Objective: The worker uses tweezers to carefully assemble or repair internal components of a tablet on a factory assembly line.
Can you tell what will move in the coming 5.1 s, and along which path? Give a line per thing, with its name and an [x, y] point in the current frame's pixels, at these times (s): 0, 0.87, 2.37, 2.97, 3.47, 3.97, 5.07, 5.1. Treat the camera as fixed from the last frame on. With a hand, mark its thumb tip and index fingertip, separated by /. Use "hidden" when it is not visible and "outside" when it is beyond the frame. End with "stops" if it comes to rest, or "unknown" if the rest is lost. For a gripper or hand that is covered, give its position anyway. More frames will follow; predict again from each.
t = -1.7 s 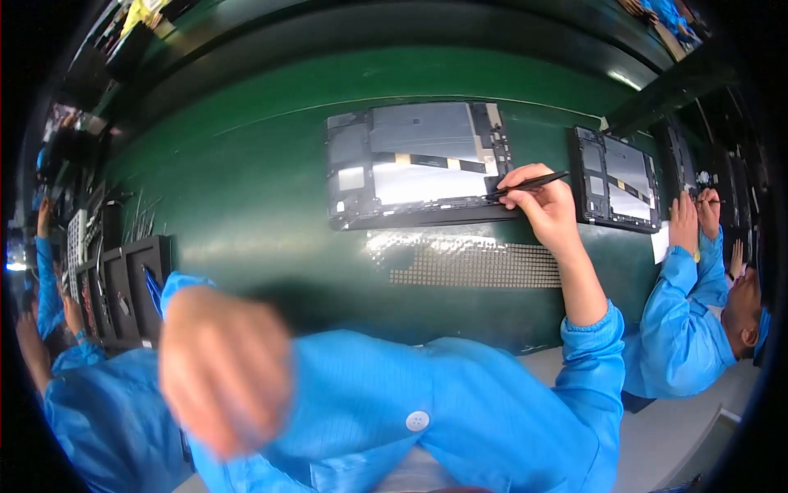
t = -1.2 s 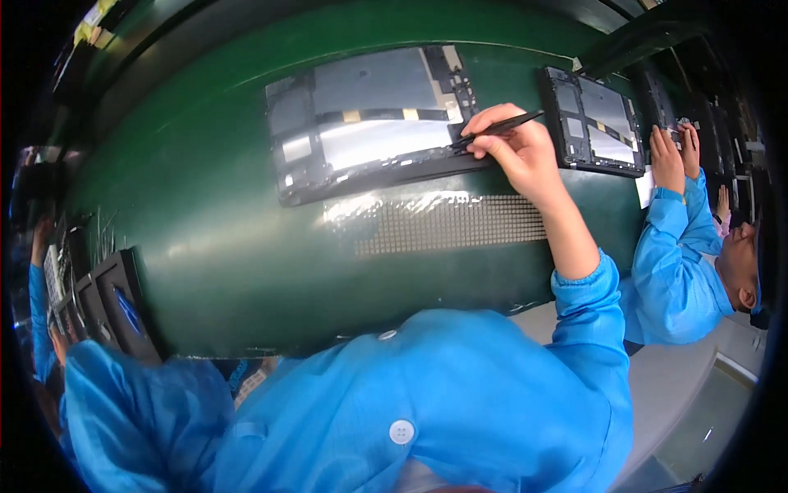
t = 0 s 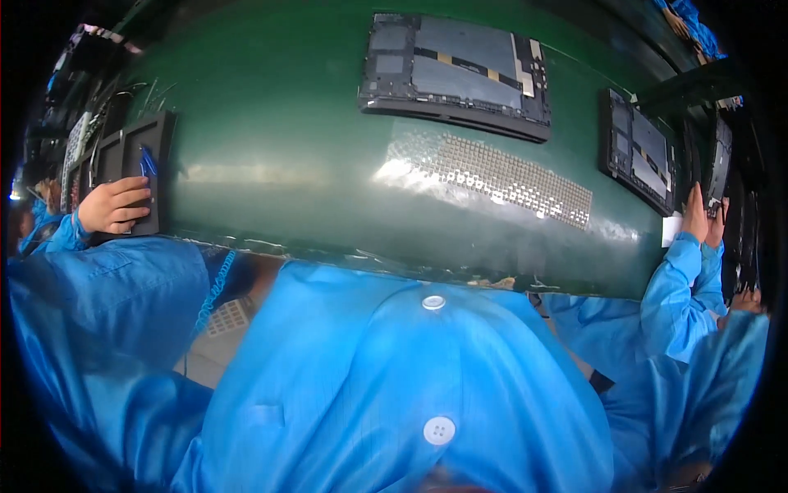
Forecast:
black tweezers: hidden [691, 233] [488, 174] [469, 13] [465, 11] [643, 65] hidden hidden
open tablet chassis with flex cable: [458, 74] [458, 74] [458, 74] [458, 74] [458, 74] [451, 66] outside outside
open tablet chassis with flex cable: [640, 153] [640, 153] [640, 153] [640, 153] [640, 153] [640, 153] [445, 55] [441, 53]
left hand: [129, 221]/[142, 211] [133, 432]/[153, 419] [401, 219]/[442, 179] [396, 209]/[413, 193] [395, 207]/[405, 190] [507, 172]/[533, 149] [249, 19]/outside [250, 19]/outside
right hand: [726, 183]/[719, 115] [680, 262]/[668, 206] [469, 181]/[473, 164] [457, 14]/[457, 11] [452, 15]/[452, 10] [624, 55]/[617, 49] [511, 70]/[549, 65] [516, 69]/[551, 57]

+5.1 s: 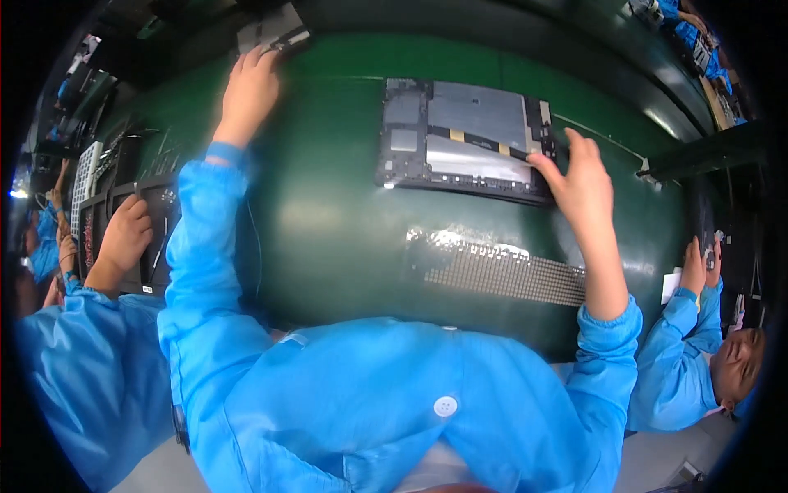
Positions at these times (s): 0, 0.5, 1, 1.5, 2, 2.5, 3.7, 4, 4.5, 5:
black tweezers: hidden [558, 236] [511, 240] [277, 104] hidden hidden hidden [575, 34] [562, 30] [568, 40]
open tablet chassis with flex cable: [273, 32] [221, 43] stops
clear sheet of small square pads: [499, 267] [501, 260] [509, 261] [504, 250] stops
left hand: [267, 74]/[275, 52] [426, 310]/[468, 277] [436, 298]/[457, 260] [399, 26]/[397, 28] [366, 11]/[361, 15] [303, 7]/[313, 4] [494, 287]/[488, 279] [547, 328]/[537, 304] [498, 414]/[506, 400] [564, 312]/[552, 318]
right hand: [538, 155]/[572, 138] [534, 240]/[531, 222] [491, 252]/[494, 233] [272, 117]/[308, 71] [246, 201]/[251, 181] [287, 274]/[311, 231] [637, 50]/[612, 91] [568, 17]/[550, 26] [554, 20]/[553, 28] [558, 35]/[562, 37]

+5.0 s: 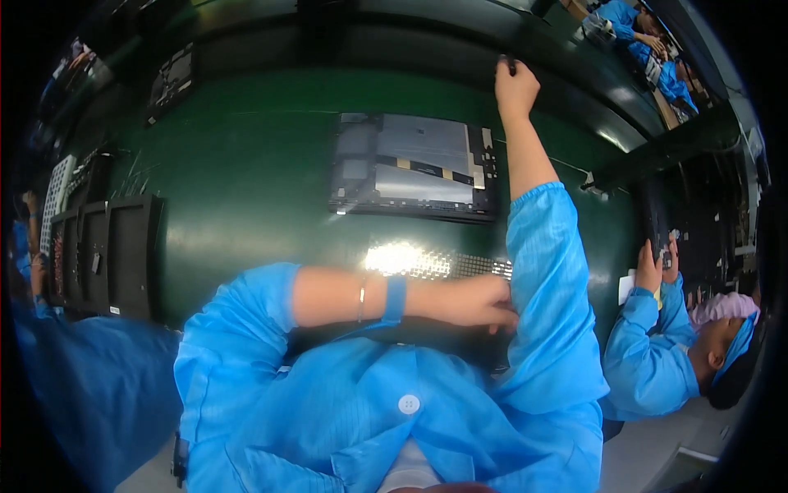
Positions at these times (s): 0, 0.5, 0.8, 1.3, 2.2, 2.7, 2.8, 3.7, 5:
black tweezers: [511, 65] [535, 80] [499, 88] [378, 164] [329, 322] [449, 130] [429, 118] [494, 265] [438, 289]
open tablet chassis with flex cable: [415, 165] [415, 165] [415, 165] [415, 165] [415, 165] [415, 165] [421, 166] [416, 193] [416, 193]
left hand: [519, 318]/[508, 326] [498, 344]/[494, 337] [594, 329]/[570, 302] [480, 326]/[474, 316] [452, 334]/[447, 326] [397, 316]/[413, 297] [394, 319]/[412, 300] [388, 335]/[414, 297] [393, 335]/[401, 292]
right hand: [501, 61]/[505, 63] [539, 74]/[529, 76] [499, 89]/[507, 88] [392, 164]/[375, 140] [325, 357]/[335, 300] [430, 129]/[443, 118] [413, 119]/[429, 108] [491, 268]/[484, 255] [420, 299]/[422, 281]

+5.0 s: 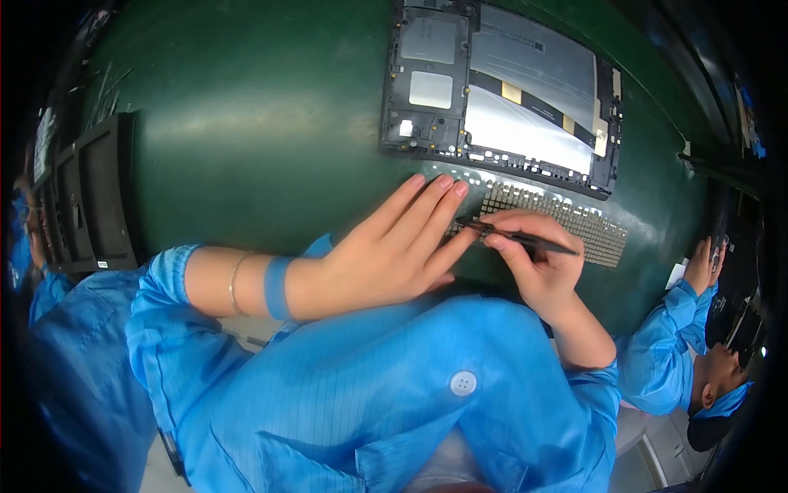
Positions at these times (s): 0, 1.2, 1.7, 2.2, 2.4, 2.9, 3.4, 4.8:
black tweezers: [517, 237] [548, 201] [529, 220] [578, 198] [580, 165] [574, 159] [567, 171] [522, 218]
left hand: [445, 278]/[465, 225] [447, 275]/[485, 231] [446, 273]/[482, 229] [447, 274]/[485, 229] [446, 273]/[488, 228] [444, 271]/[488, 231] [317, 335]/[312, 334] [409, 289]/[442, 258]
right hand: [490, 243]/[499, 221] [524, 184]/[536, 169] [511, 228]/[514, 206] [556, 202]/[563, 181] [562, 165]/[568, 146] [557, 161]/[561, 143] [546, 169]/[549, 154] [495, 229]/[496, 213]

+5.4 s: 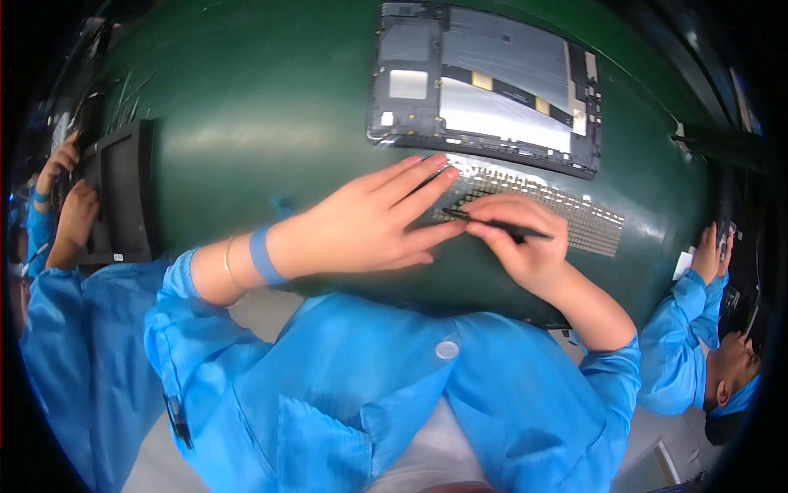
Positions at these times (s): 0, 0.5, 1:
black tweezers: [499, 224] [606, 156] [612, 189]
left hand: [420, 259]/[462, 223] [432, 265]/[475, 234] [426, 260]/[474, 228]
right hand: [475, 226]/[477, 208] [590, 157]/[592, 144] [586, 178]/[596, 163]

